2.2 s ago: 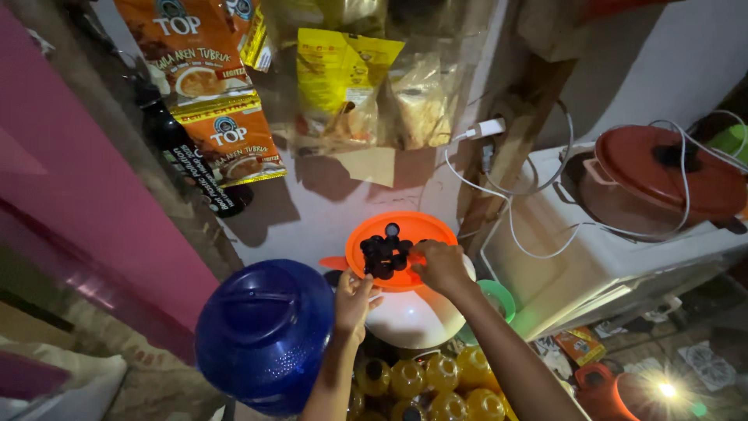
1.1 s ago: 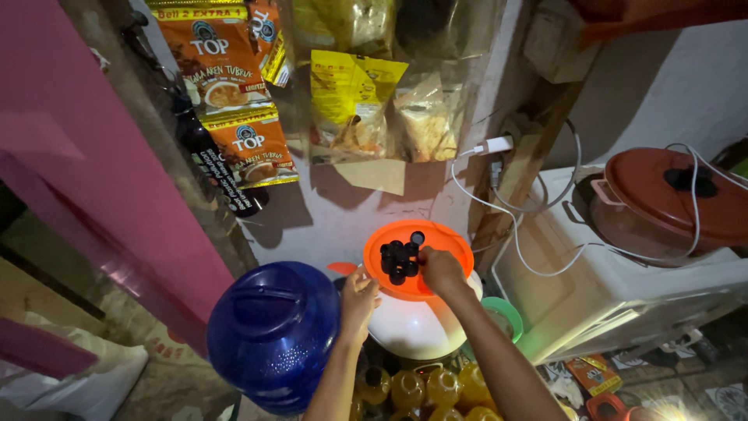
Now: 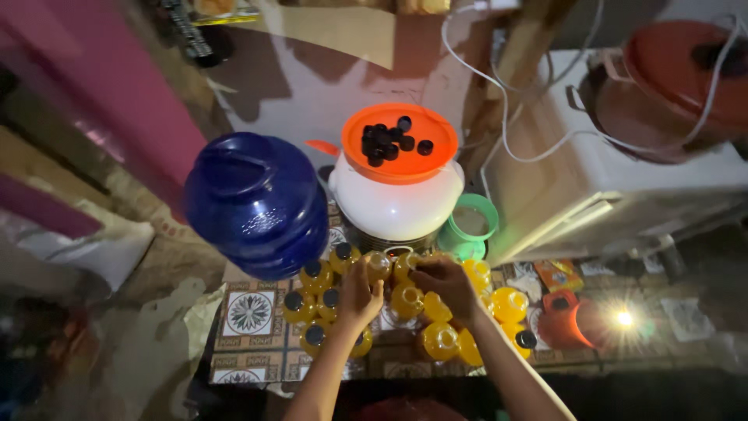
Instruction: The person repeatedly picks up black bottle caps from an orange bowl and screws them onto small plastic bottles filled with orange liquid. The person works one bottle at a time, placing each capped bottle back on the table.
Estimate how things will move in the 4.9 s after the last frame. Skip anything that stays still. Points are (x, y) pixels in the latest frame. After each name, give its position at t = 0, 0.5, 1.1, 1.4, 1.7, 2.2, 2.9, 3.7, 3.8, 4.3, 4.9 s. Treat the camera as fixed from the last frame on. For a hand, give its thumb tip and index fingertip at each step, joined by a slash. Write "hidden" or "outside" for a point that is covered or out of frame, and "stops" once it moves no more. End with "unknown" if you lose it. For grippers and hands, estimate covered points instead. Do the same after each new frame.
black bottle cap: (414, 263) (374, 257) (373, 265) (373, 262) stops
black bottle cap: hidden hidden hidden hidden hidden hidden hidden (390, 155) (389, 153) (425, 226) (407, 298)
left hand: (379, 280)/(367, 255) (374, 270)/(371, 258) (378, 273)/(371, 267) (376, 273)/(370, 267) (371, 268)/(366, 260) (370, 267)/(365, 258) (371, 247)/(368, 234) (373, 196)/(367, 157) (375, 197)/(368, 157) (397, 283)/(403, 262) (406, 314)/(397, 291)
right hand: (417, 275)/(417, 264) (378, 264)/(373, 253) (382, 277)/(368, 254) (366, 270)/(378, 256) (372, 264)/(379, 250) (371, 268)/(365, 251) (389, 205)/(389, 200) (386, 161)/(387, 158) (386, 164)/(387, 149) (417, 234)/(427, 216) (412, 308)/(404, 288)

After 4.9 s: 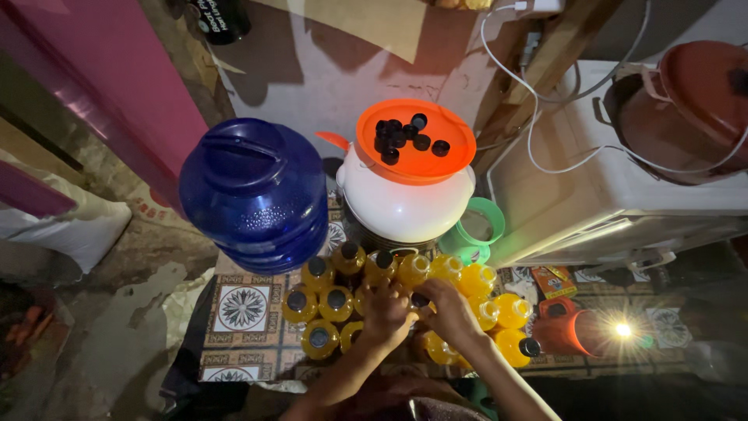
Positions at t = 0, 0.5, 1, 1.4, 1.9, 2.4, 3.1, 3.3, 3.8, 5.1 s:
orange drink bottle: (299, 303) (299, 303) (299, 303) (299, 303) (299, 303) (287, 312) (282, 303) (266, 305) (250, 303) (249, 314)
orange drink bottle: (318, 271) (318, 271) (318, 271) (318, 271) (318, 271) (318, 271) (306, 270) (298, 273) (266, 279) (264, 280)
orange drink bottle: (337, 303) (337, 303) (337, 303) (337, 303) (337, 303) (337, 303) (337, 303) (337, 303) hidden (323, 293)
left hand: (417, 316)/(409, 292) (412, 309)/(405, 295) (407, 315)/(406, 301) (407, 310)/(403, 300) (412, 312)/(406, 292) (303, 309)/(296, 289) (288, 304)/(276, 295) (269, 308)/(259, 300) (256, 305)/(244, 297) (307, 337)/(305, 314)
right hand: (424, 311)/(416, 290) (423, 309)/(413, 290) (409, 314)/(418, 294) (408, 316)/(419, 293) (415, 314)/(417, 289) (376, 362)/(373, 322) (299, 269)/(302, 258) (292, 275)/(295, 268) (267, 277)/(261, 258) (326, 288)/(318, 274)

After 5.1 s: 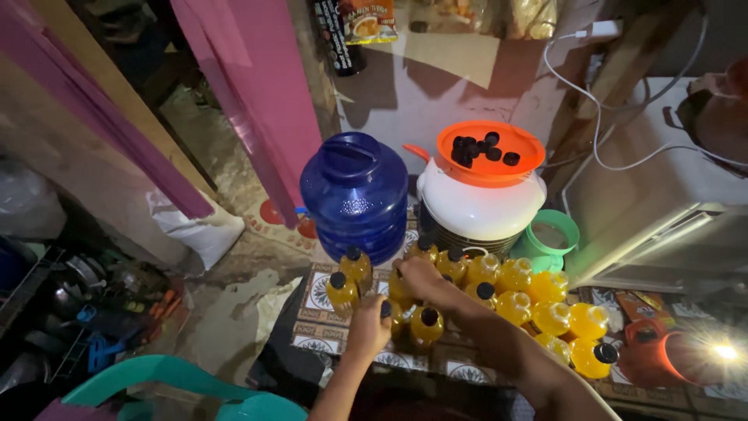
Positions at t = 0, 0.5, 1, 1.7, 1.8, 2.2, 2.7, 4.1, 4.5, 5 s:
orange drink bottle: (401, 284) (380, 269) stops
orange drink bottle: (388, 315) (366, 300) (376, 291) stops
orange drink bottle: (427, 324) (427, 324) (428, 325) (423, 324) (418, 322) (407, 308) (408, 303) (410, 310) (410, 308) hidden
orange drink bottle: (422, 251) (422, 251) (422, 251) (422, 251) (422, 251) (422, 251) (419, 250) (436, 295) (437, 289) (444, 289)
orange drink bottle: (435, 293) (435, 293) (435, 293) (436, 292) (431, 290) (407, 276) stops
left hand: (385, 318)/(385, 297) (369, 299)/(361, 284) (383, 287)/(370, 270) (425, 327)/(425, 311) (420, 326)/(418, 311) (413, 308)/(406, 301) (413, 307)/(406, 287) (410, 315)/(405, 290) (409, 314)/(406, 292) (436, 299)/(436, 277)
right hand: (403, 282)/(397, 270) (382, 268)/(375, 254) (422, 315)/(424, 306) (427, 287)/(432, 277) (424, 284)/(429, 276) (394, 278)/(400, 265) (426, 256)/(418, 237) (438, 290)/(442, 271) (434, 290)/(438, 273) (451, 264)/(449, 249)

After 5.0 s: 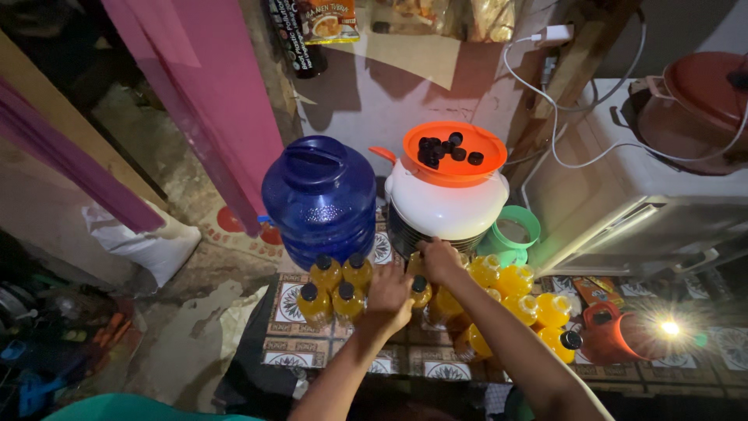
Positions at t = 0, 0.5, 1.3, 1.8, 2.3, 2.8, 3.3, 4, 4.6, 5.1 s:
orange drink bottle: hidden hidden (383, 310) (383, 310) (383, 310) (379, 311) (369, 332) (302, 340) stops
orange drink bottle: (418, 291) (422, 290) (415, 265) (414, 265) stops
orange drink bottle: (420, 261) (424, 246) (441, 269) (413, 301) (413, 296) (408, 302) (408, 302) (408, 302) (396, 307) (386, 312)
orange drink bottle: (445, 305) (445, 305) (445, 305) (445, 305) (445, 305) (444, 298) (411, 341) (331, 334) (337, 336) (337, 336)
black bottle cap: (425, 246) (440, 229) (460, 249) (419, 291) (415, 290) (412, 294) (412, 294) (412, 294) (400, 301) (390, 306)
black bottle cap: (459, 290) (459, 290) (459, 290) (459, 290) (459, 290) (454, 291) (418, 334) (374, 332) (332, 330) (332, 330)
left hand: (412, 302)/(410, 280) (424, 296)/(423, 279) (418, 267)/(416, 257) (405, 268)/(413, 245) (401, 274)/(406, 254) (397, 298)/(394, 285) (379, 330)/(375, 309) (297, 344)/(300, 322) (314, 331)/(310, 313) (378, 275)/(393, 265)
right hand: (423, 264)/(420, 249) (432, 239)/(433, 224) (448, 261)/(452, 242) (415, 299)/(411, 284) (412, 299)/(409, 279) (452, 308)/(452, 288) (415, 347)/(415, 325) (360, 334)/(341, 326) (370, 297)/(377, 285) (390, 315)/(389, 304)

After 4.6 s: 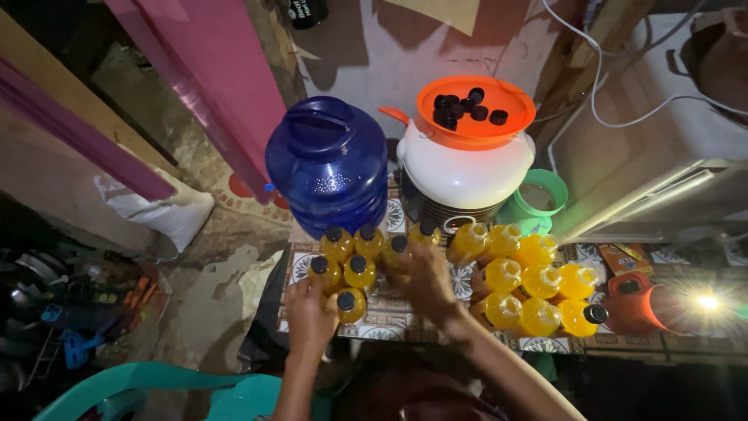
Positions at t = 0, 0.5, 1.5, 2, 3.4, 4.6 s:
orange drink bottle: (425, 235) (425, 235) (425, 232) (439, 262) hidden hidden
orange drink bottle: (414, 276) (404, 280) (397, 276) (397, 277) hidden hidden
orange drink bottle: (397, 251) (398, 246) (403, 236) (406, 245) stops
black bottle cap: (418, 269) (408, 274) (397, 272) stops
black bottle cap: (498, 117) (498, 117) (498, 117) (498, 117) (498, 117) (512, 99)
left hand: (331, 301)/(326, 283) (395, 243)/(411, 232) (412, 243)/(416, 230) (394, 267)/(393, 267) (439, 289)/(447, 271) (479, 134)/(466, 124)
right hand: (387, 267)/(394, 254) (407, 284)/(407, 272) (426, 243)/(428, 219) (436, 266)/(439, 246) (447, 277)/(447, 263) (514, 108)/(512, 100)

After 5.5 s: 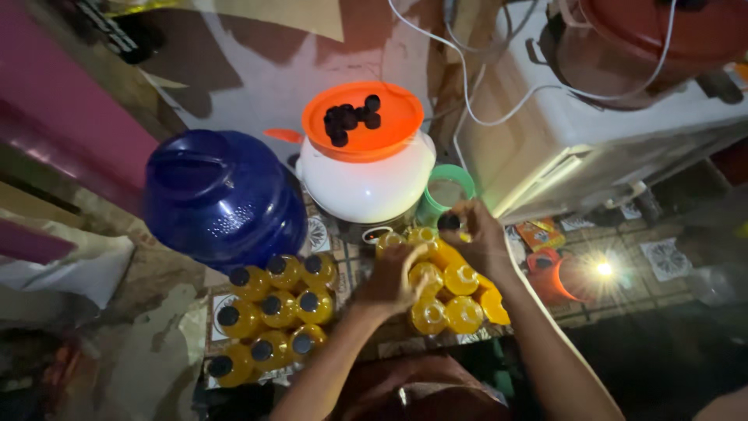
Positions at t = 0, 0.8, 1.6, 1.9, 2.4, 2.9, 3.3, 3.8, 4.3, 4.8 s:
orange drink bottle: (428, 316) (423, 326) (428, 326) (430, 328) (422, 329) (376, 303) (347, 280) (345, 273) (342, 266) hidden
black bottle cap: (449, 222) (429, 318) (428, 323) (430, 324) (423, 327) (380, 297) (350, 272) (349, 266) (347, 259) hidden
left hand: (430, 275)/(425, 247) (431, 331)/(427, 307) (434, 337)/(426, 312) (429, 334)/(425, 311) (431, 341)/(423, 310) (378, 330)/(354, 297) (365, 329)/(338, 294) (352, 257)/(348, 243) (350, 123)/(347, 110) (356, 130)/(350, 116)
right hand: (442, 234)/(450, 215) (426, 346)/(421, 326) (431, 342)/(424, 311) (422, 334)/(434, 316) (420, 339)/(417, 316) (380, 308)/(375, 283) (350, 286)/(344, 269) (355, 234)/(351, 221) (377, 115)/(377, 102) (371, 117)/(369, 114)

